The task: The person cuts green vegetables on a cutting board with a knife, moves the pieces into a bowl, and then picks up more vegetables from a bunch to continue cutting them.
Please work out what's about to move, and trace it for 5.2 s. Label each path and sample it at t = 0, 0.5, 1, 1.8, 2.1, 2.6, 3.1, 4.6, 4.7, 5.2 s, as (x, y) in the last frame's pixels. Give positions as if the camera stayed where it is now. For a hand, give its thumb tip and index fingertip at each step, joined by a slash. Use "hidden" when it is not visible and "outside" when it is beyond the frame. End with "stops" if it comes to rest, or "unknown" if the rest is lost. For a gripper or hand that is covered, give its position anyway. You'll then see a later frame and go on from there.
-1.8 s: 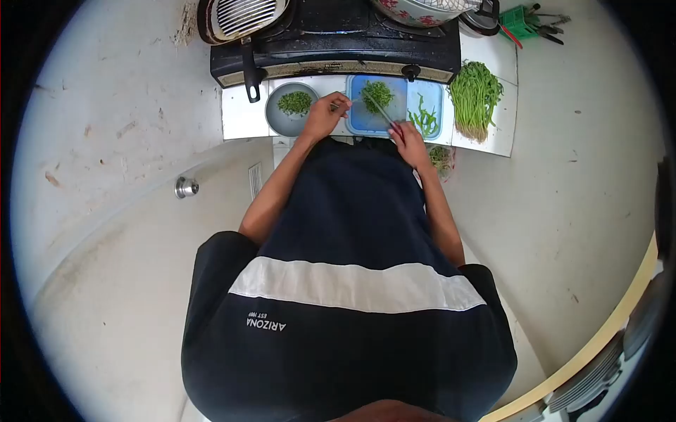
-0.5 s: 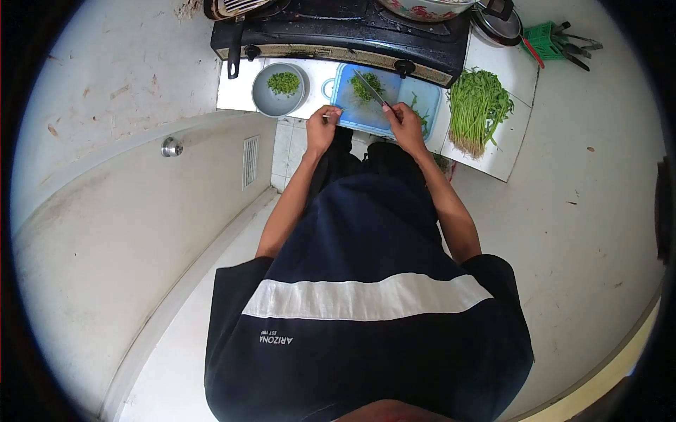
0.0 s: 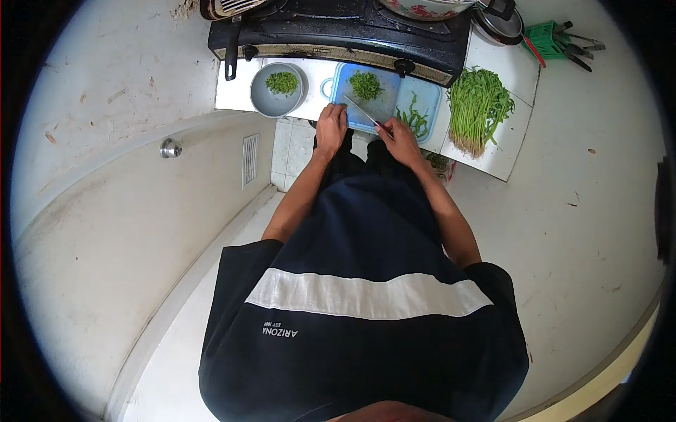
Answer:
right hand: (377, 127)/(388, 126) (375, 132)/(385, 132) (370, 131)/(382, 131) (373, 132)/(385, 133) (369, 132)/(381, 132) (365, 128)/(378, 129) (366, 130)/(378, 132) stops

